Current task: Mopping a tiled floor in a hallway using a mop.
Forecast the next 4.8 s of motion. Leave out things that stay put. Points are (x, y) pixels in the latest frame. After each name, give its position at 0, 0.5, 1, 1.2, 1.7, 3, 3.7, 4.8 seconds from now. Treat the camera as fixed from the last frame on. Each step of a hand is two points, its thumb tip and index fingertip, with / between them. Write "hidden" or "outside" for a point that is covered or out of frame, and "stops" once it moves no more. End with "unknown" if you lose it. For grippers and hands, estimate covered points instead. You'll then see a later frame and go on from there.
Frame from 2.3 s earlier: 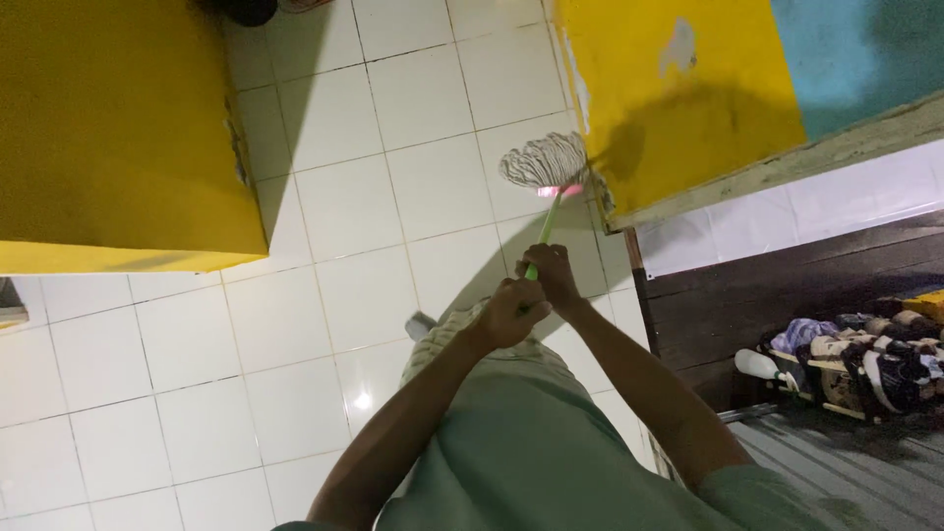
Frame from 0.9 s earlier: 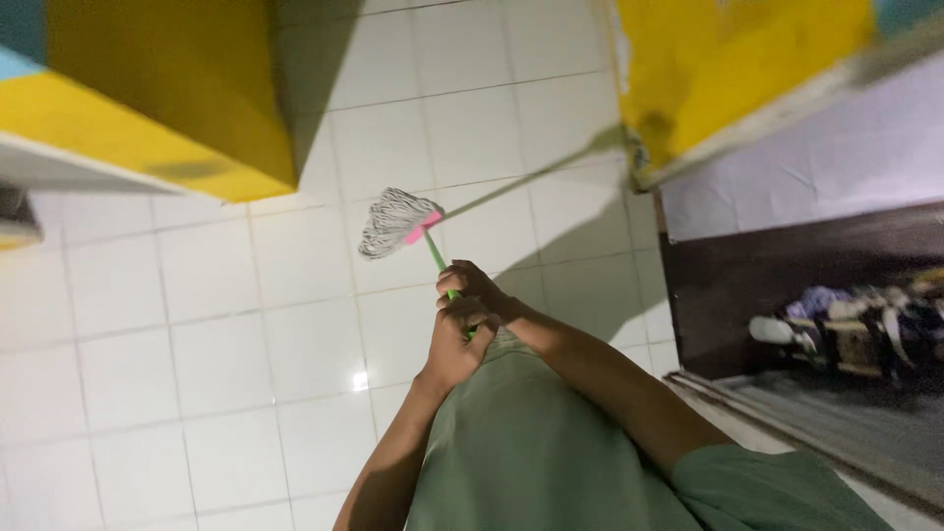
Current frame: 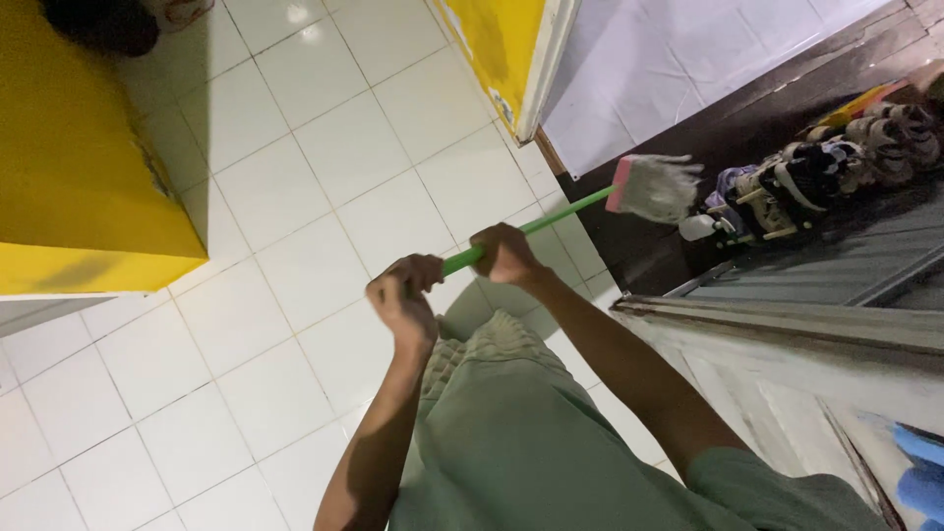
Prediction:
string mop with green handle and pink head: (617, 187) (451, 196) (378, 164) (369, 156) outside outside (489, 114) (730, 265)
left hand: (400, 266)/(414, 294) (401, 282)/(416, 273) (422, 235)/(417, 272) (421, 222)/(416, 242) (385, 49)/(378, 74) outside/(405, 9) (489, 139)/(460, 165) (587, 251)/(560, 295)
right hand: (477, 253)/(487, 258) (410, 270)/(425, 263) (379, 229)/(391, 223) (374, 211)/(384, 204) (341, 54)/(350, 55) (394, 29)/(404, 31) (456, 170)/(465, 163) (535, 268)/(551, 271)

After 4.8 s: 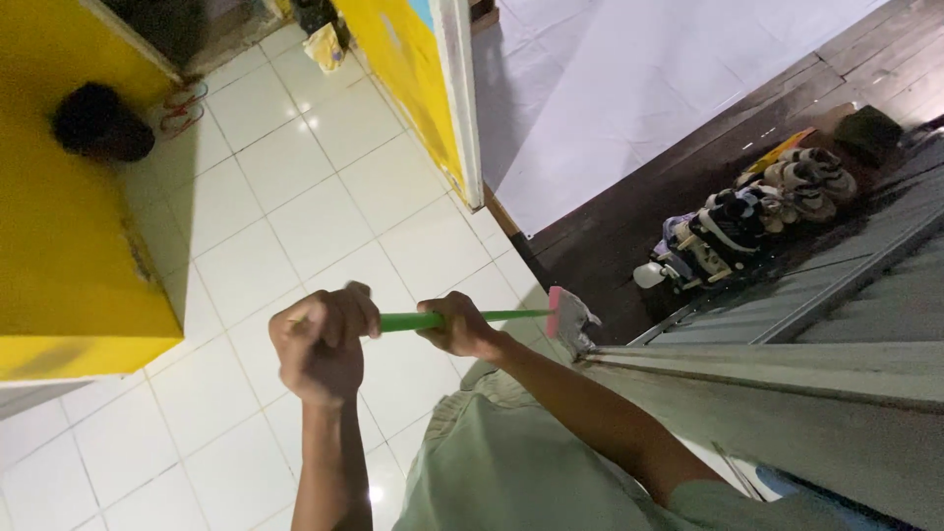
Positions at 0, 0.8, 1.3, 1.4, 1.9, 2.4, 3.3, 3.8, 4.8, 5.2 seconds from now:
string mop with green handle and pink head: (550, 313) (408, 389) (351, 388) (342, 379) (367, 293) (363, 206) (236, 96) outside (118, 12) outside
left hand: (317, 312)/(327, 350) (432, 472)/(440, 473) (442, 480)/(429, 485) (442, 467)/(420, 472) (438, 413)/(434, 419) (424, 300)/(426, 308) (271, 116)/(276, 132) outside/(179, 7) (98, 30)/(110, 34) outside
right hand: (415, 326)/(430, 327) (416, 432)/(411, 422) (379, 446)/(383, 436) (384, 453)/(377, 446) (406, 388)/(410, 381) (399, 300)/(397, 291) (299, 158)/(289, 148) (245, 66)/(235, 56) (145, 77)/(154, 75) (9, 111)/(16, 107)

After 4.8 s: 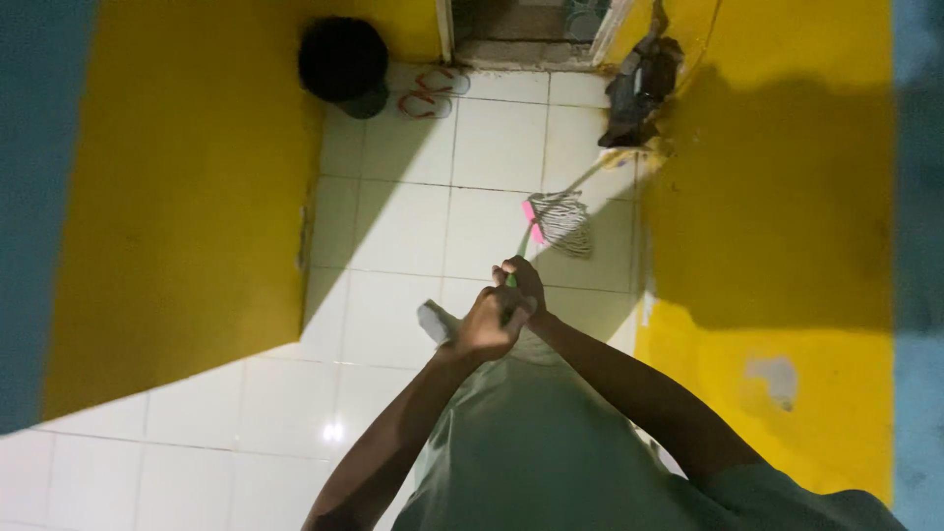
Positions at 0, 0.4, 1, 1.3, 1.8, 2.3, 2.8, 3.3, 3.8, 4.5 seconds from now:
string mop with green handle and pink head: (534, 224) (350, 176) (376, 221) (542, 260) (601, 328) (387, 370) (273, 454) (477, 464) (622, 507) outside
left hand: (524, 308)/(529, 306) (368, 276)/(372, 276) (412, 338)/(402, 345) (521, 376)/(506, 382) (543, 400)/(532, 408) (365, 485)/(373, 483) outside outside outside outside
right hand: (494, 271)/(504, 274) (341, 252)/(349, 246) (394, 307)/(405, 301) (512, 328)/(518, 327) (531, 370)/(540, 351) (365, 426)/(364, 413) (312, 493)/(311, 488) (473, 514)/(485, 508) outside/(563, 530) outside

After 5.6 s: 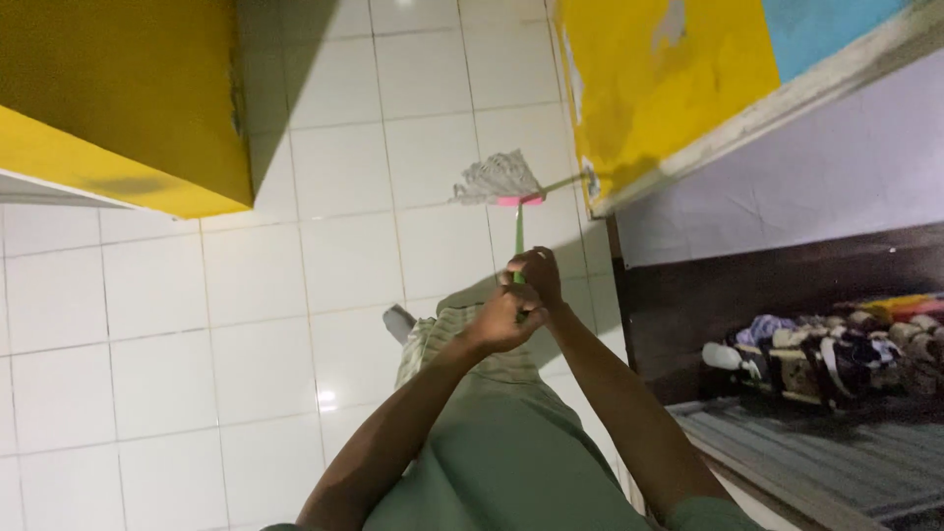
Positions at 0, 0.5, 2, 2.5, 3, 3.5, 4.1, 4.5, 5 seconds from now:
string mop with green handle and pink head: (519, 204) (546, 264) (531, 401) (712, 417) (508, 502) outside outside outside outside
left hand: (544, 314)/(538, 314) (514, 364)/(516, 364) (574, 516)/(565, 511) (522, 496)/(538, 517) outside outside outside outside outside
right hand: (502, 277)/(516, 279) (490, 314)/(501, 321) (523, 447)/(537, 444) (550, 437)/(566, 437) outside outside outside outside outside

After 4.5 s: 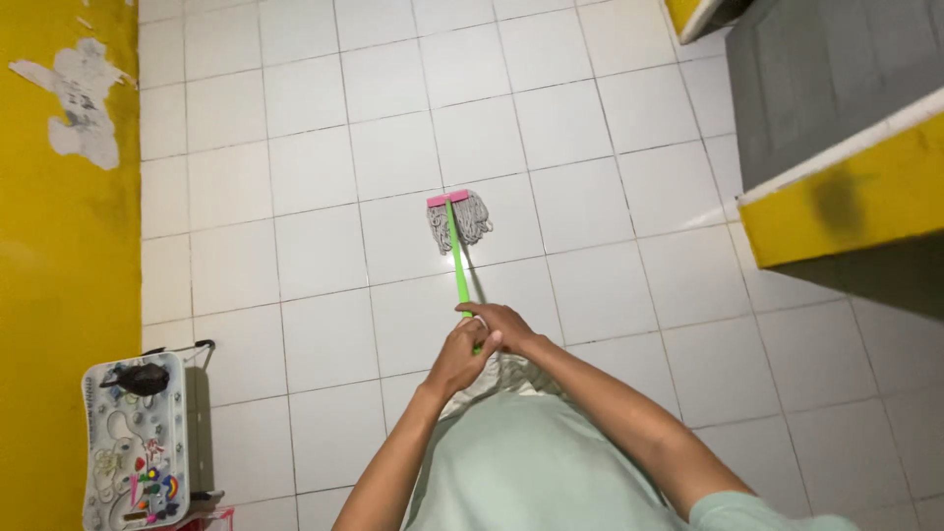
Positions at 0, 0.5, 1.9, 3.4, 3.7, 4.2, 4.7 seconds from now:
string mop with green handle and pink head: (450, 207) (411, 117) outside outside outside outside outside
left hand: (497, 331)/(486, 346) (464, 204)/(463, 231) outside outside outside outside outside
right hand: (472, 335)/(456, 304) (444, 239)/(430, 215) outside outside outside outside outside

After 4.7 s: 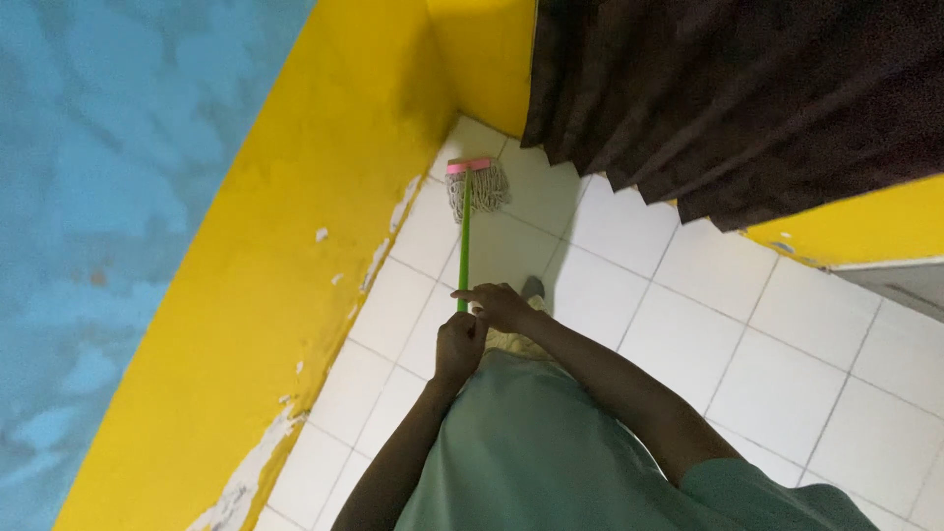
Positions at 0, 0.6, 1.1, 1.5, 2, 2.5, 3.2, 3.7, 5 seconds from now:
string mop with green handle and pink head: (468, 174) (466, 59) (506, 35) (631, 71) (886, 242) (698, 186) (459, 171) (594, 241) (392, 286)
left hand: (482, 320)/(473, 334) (439, 172)/(435, 183) (468, 97)/(467, 96) (558, 85)/(540, 68) (738, 250)/(723, 252) (615, 245)/(593, 249) (439, 220)/(421, 233) (540, 319)/(543, 321) (363, 410)/(346, 418)
right hand: (470, 312)/(450, 296) (430, 190)/(417, 173) (448, 138)/(458, 135) (526, 129)/(534, 131) (735, 224)/(730, 241) (589, 216)/(596, 220) (431, 236)/(431, 230) (535, 299)/(534, 291) (367, 345)/(376, 337)

